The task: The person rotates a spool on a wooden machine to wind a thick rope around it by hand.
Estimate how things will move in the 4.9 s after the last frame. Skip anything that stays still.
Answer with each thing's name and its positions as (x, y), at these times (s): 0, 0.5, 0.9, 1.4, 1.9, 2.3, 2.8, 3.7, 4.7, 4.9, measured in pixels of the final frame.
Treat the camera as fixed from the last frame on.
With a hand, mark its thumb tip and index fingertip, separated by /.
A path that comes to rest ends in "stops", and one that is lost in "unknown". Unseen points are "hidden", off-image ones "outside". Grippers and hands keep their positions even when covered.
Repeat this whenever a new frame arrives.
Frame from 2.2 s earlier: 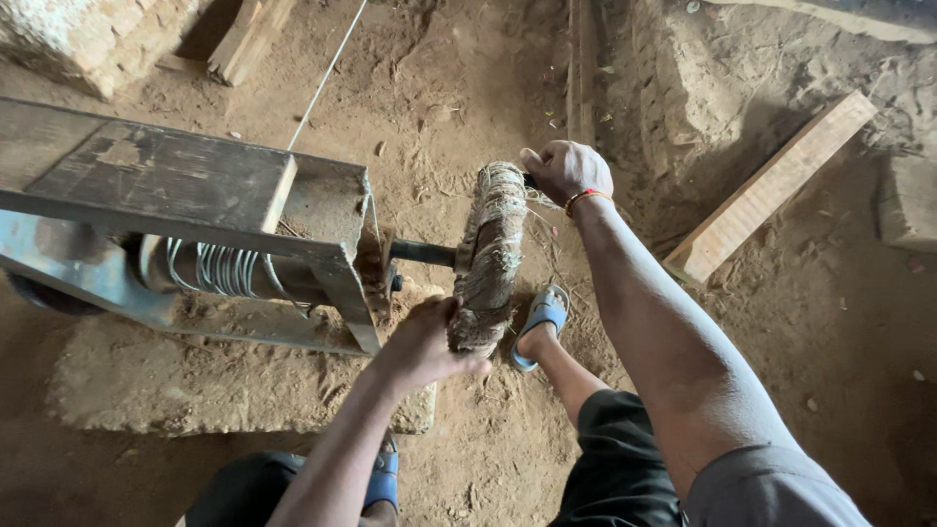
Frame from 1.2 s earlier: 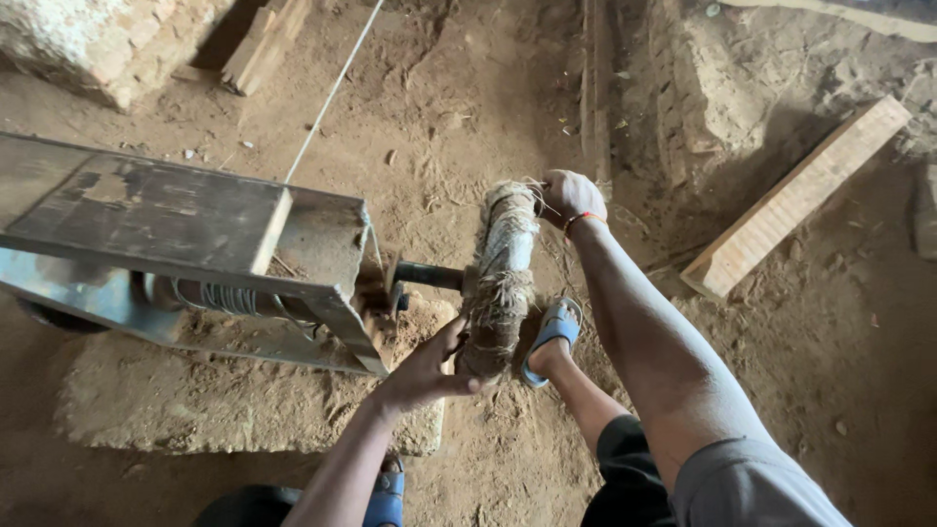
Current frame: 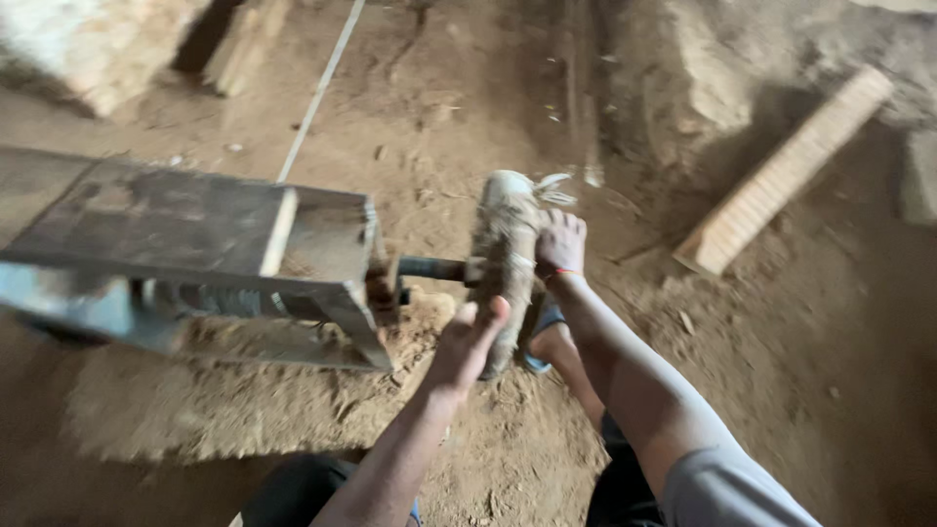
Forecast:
rope-wrapped hand wheel with crank handle: (504, 272) (497, 281) (495, 271) (487, 279) (483, 277) (481, 270) (481, 269) (485, 269) (486, 279) (485, 295)
left hand: (496, 307)/(503, 330) (503, 315)/(514, 315) (495, 314)/(503, 309) (503, 312)/(511, 299) (515, 343)/(500, 298) (499, 394)/(462, 319) (492, 392)/(480, 344) (489, 390)/(493, 328) (485, 342)/(486, 309) (486, 348)/(497, 333)
right hand: (540, 233)/(535, 220) (528, 250)/(527, 241) (518, 259)/(523, 252) (504, 293)/(510, 284) (502, 317)/(506, 300) (502, 315)/(508, 310) (494, 331)/(505, 324) (497, 350)/(514, 350) (513, 359)/(522, 345) (478, 313)/(520, 247)

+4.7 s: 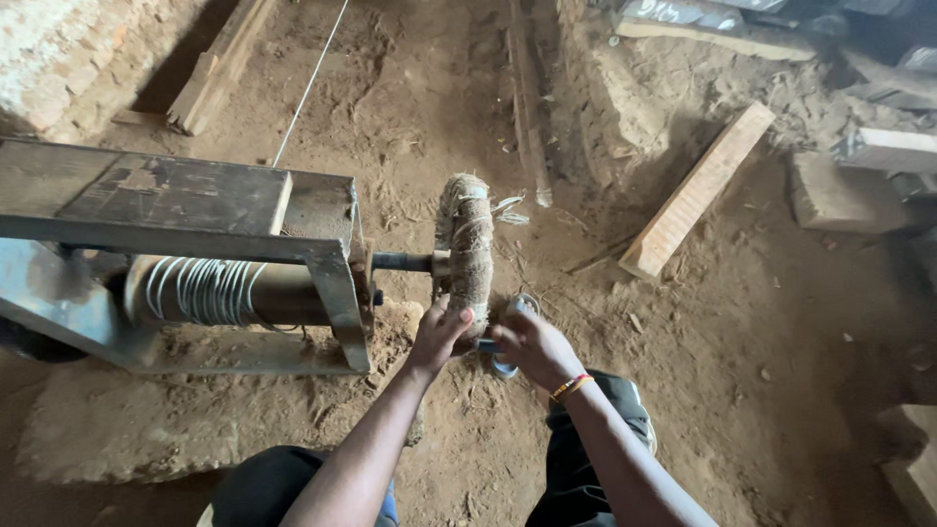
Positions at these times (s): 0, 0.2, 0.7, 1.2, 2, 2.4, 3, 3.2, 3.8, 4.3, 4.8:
left hand: (469, 314)/(467, 295) (471, 316)/(478, 309) (465, 285)/(473, 286) (467, 372)/(426, 303) (484, 369)/(474, 311) (495, 355)/(474, 301) (496, 344)/(481, 310) (498, 340)/(483, 318) (498, 338)/(485, 314) (508, 304)/(482, 285) (473, 375)/(440, 312)
right hand: (495, 330)/(501, 320) (462, 281)/(494, 221) (451, 238)/(462, 183) (453, 231)/(461, 176) (452, 206)/(454, 174) (451, 199)/(450, 184) (454, 195)/(451, 194) (449, 192)/(448, 184) (455, 241)/(466, 183) (455, 209)/(460, 175) (454, 202)/(454, 176)

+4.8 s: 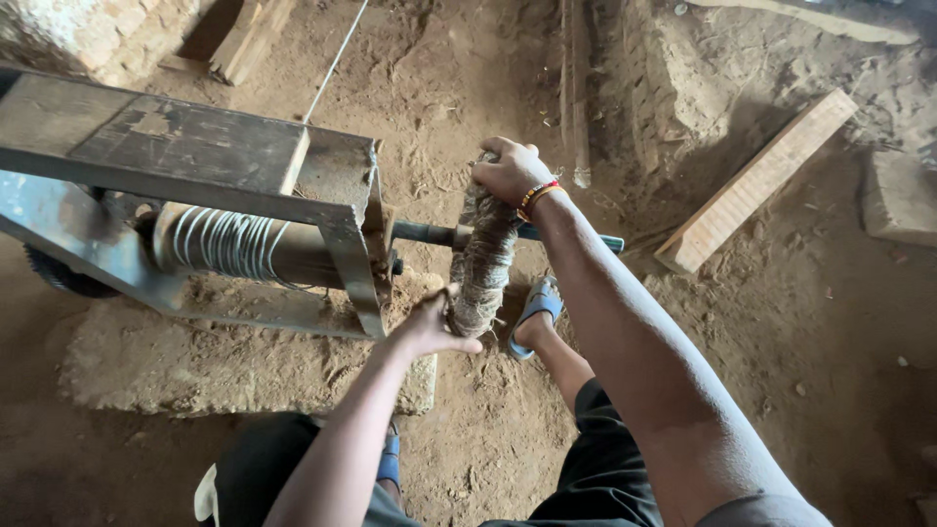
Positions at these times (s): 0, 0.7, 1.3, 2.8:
left hand: (481, 352)/(454, 286) (497, 345)/(479, 302) (498, 324)/(493, 287) (306, 350)/(297, 326)
right hand: (479, 172)/(482, 143) (483, 164)/(477, 155) (479, 149)/(484, 161) (533, 136)/(545, 150)

